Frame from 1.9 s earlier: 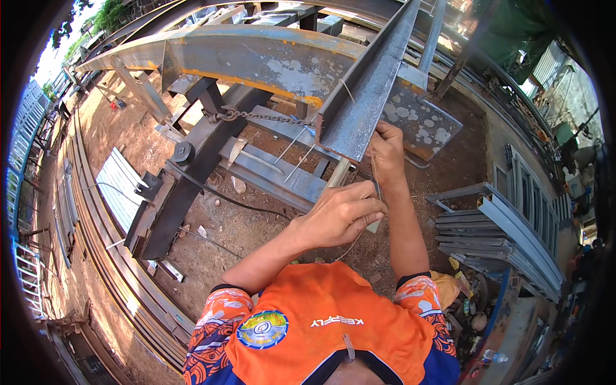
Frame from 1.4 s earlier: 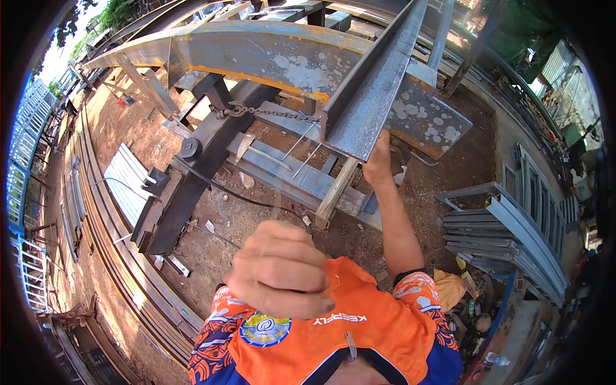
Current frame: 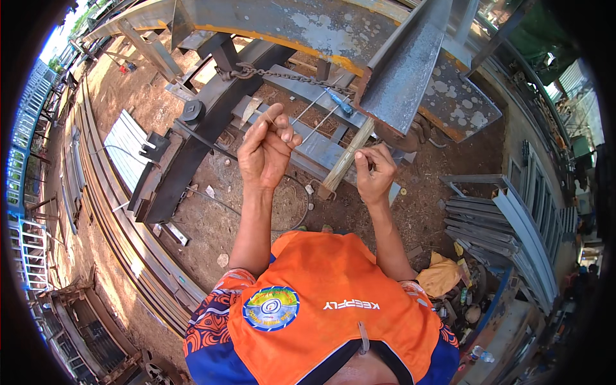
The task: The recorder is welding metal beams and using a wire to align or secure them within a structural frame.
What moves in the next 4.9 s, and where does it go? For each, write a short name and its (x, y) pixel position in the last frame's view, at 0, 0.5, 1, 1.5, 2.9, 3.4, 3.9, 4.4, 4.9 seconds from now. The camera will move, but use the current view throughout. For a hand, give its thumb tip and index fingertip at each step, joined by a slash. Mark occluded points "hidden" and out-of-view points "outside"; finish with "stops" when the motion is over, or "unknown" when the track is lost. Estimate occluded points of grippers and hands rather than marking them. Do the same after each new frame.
thin pale wire: (327, 148) (334, 150) (348, 158) hidden (347, 167) (320, 169) (312, 153) (310, 139) (290, 156)
left hand: (261, 122)/(275, 122) (315, 142)/(314, 111) (351, 170)/(344, 129) (326, 158)/(327, 131) (301, 145)/(326, 170) (280, 138)/(297, 150) (260, 123)/(279, 128) (244, 118)/(245, 116) (190, 153)/(188, 158)
right hand: (359, 152)/(360, 151) (357, 156)/(359, 152) (367, 158)/(364, 154) (343, 171)/(343, 158) (367, 168)/(379, 175) (358, 174)/(363, 183) (360, 174)/(359, 188) (372, 157)/(373, 174) (382, 161)/(382, 177)

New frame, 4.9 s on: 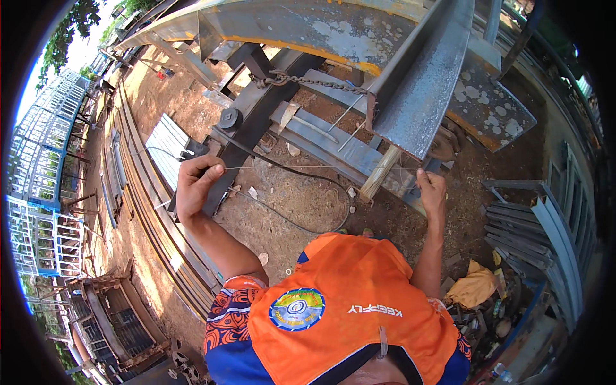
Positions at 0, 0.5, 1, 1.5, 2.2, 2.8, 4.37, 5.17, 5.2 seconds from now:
thin pale wire: (322, 167) (284, 169) (357, 160) (458, 202) (449, 198) (436, 206) (414, 220) (429, 197) (429, 197)
left hand: (223, 166)/(222, 169) (232, 107)/(239, 111) (349, 158)/(349, 165) (432, 185)/(427, 191) (410, 177)/(405, 178) (406, 209)/(405, 203) (407, 251)/(406, 252) (421, 205)/(424, 207) (421, 205)/(423, 207)
right hand: (418, 169)/(419, 186) (348, 236)/(349, 227) (374, 211)/(360, 177) (489, 244)/(495, 213) (503, 227)/(498, 208) (499, 228)/(484, 202) (456, 216)/(458, 204) (437, 217)/(439, 210) (436, 217)/(438, 210)

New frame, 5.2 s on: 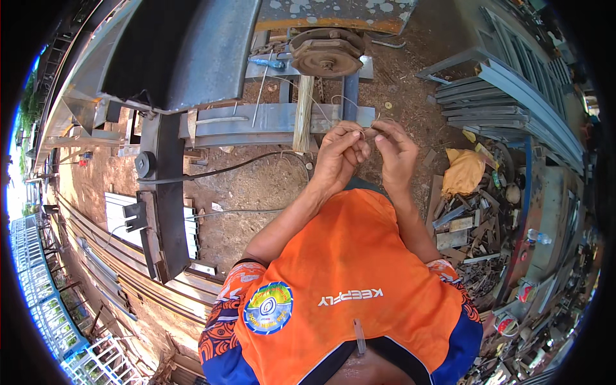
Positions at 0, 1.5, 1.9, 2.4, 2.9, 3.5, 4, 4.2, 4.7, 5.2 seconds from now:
thin pale wire: (358, 117) (363, 155) (373, 156) (346, 144) (340, 139) (331, 136) (327, 146) (338, 146) (336, 136) (348, 150)
left hand: (354, 131)/(358, 131) (327, 124)/(342, 120) (365, 152)/(368, 154) (324, 117)/(328, 120) (301, 108)/(307, 111) (314, 101)/(320, 102) (340, 109)/(345, 111) (337, 102)/(344, 107) (302, 109)/(313, 116) (336, 140)/(316, 147)
right hand: (378, 134)/(375, 126) (412, 124)/(400, 127) (404, 124)/(394, 127) (366, 158)/(363, 157) (373, 145)/(369, 146) (348, 161)/(344, 159) (352, 152)/(341, 144) (349, 160)/(349, 158) (368, 155)/(365, 155) (361, 150)/(361, 147)

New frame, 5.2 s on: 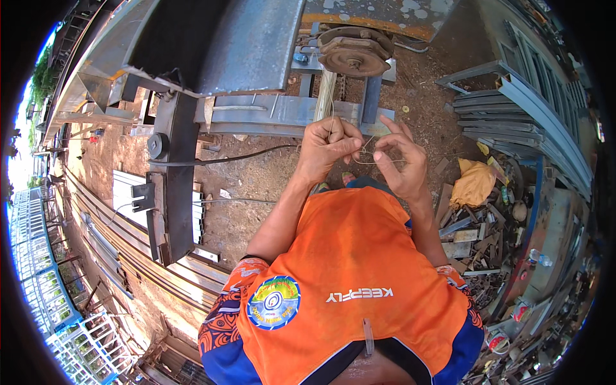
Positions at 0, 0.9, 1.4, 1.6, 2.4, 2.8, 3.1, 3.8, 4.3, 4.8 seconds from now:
thin pale wire: (368, 151) (371, 147) (376, 163) (377, 160) (371, 162) (366, 158) (364, 157) (366, 154) (364, 148) (367, 145)
left hand: (357, 140)/(336, 145) (333, 130)/(328, 110) (373, 152)/(377, 145) (371, 147)/(375, 137) (358, 155)/(358, 168) (341, 163)/(345, 175) (335, 163)/(341, 175) (341, 154)/(343, 165) (340, 144)/(344, 156) (347, 136)/(349, 149)
right hand: (380, 153)/(380, 150) (386, 149)/(387, 146) (382, 158)/(383, 154) (384, 156)/(383, 156) (380, 155)/(375, 156) (374, 155)/(370, 153) (374, 153)/(369, 154) (379, 152)/(376, 149) (378, 149)/(378, 148) (378, 139)/(380, 136)

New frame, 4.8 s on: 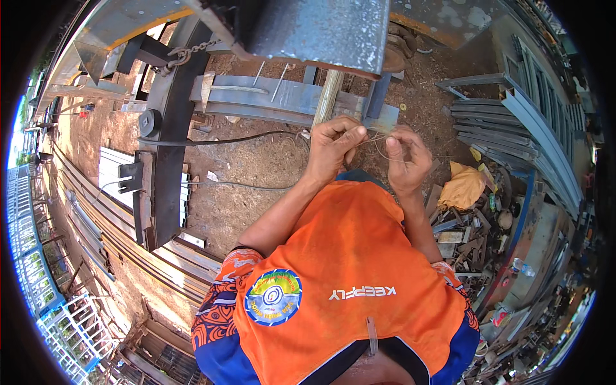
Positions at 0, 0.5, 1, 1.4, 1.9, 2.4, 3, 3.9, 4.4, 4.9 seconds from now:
thin pale wire: (378, 141) (375, 146) (384, 153) (381, 148) (396, 150) (391, 142) (395, 145) (402, 158) (400, 152) (397, 167)
left hand: (359, 129)/(359, 143) (368, 129)/(376, 130) (369, 133)/(368, 135) (362, 141)/(363, 130) (343, 132)/(344, 125) (352, 122)/(352, 115) (389, 142)/(395, 126) (389, 145)/(398, 153) (388, 140)/(392, 139) (391, 151)/(392, 146)
right hand: (390, 137)/(392, 134) (379, 145)/(384, 137) (418, 145)/(383, 132) (404, 139)/(397, 150) (450, 139)/(437, 149) (438, 150)/(423, 157) (433, 144)/(414, 149) (434, 136)/(421, 140) (422, 137)/(410, 126) (409, 136)/(402, 131)

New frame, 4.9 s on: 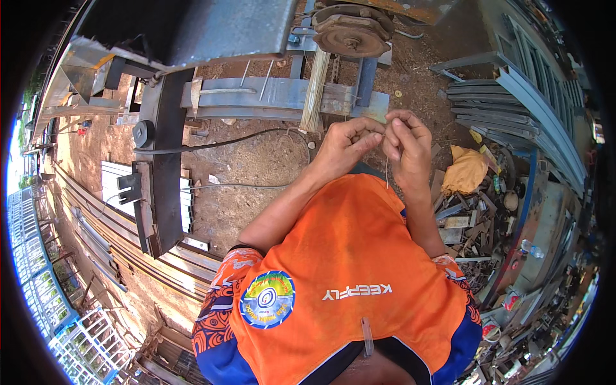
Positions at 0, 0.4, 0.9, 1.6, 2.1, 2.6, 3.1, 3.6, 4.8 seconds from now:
thin pale wire: (386, 154) (384, 135) (376, 121) (363, 117) (362, 124) (361, 130) (358, 123) (357, 128) (376, 126)
left hand: (378, 137)/(379, 133) (375, 140)/(373, 135) (364, 132)/(359, 129) (346, 99)/(341, 102) (363, 112)/(356, 114) (353, 104)/(345, 90) (353, 100)/(351, 94) (358, 101)/(364, 101) (374, 136)/(376, 131)
right hand: (395, 121)/(387, 116) (397, 116)/(390, 111) (372, 127)/(364, 120) (384, 117)/(375, 113) (372, 115)/(368, 113) (381, 127)/(375, 123) (371, 130)/(365, 124) (364, 126)/(354, 126) (372, 121)/(367, 93)

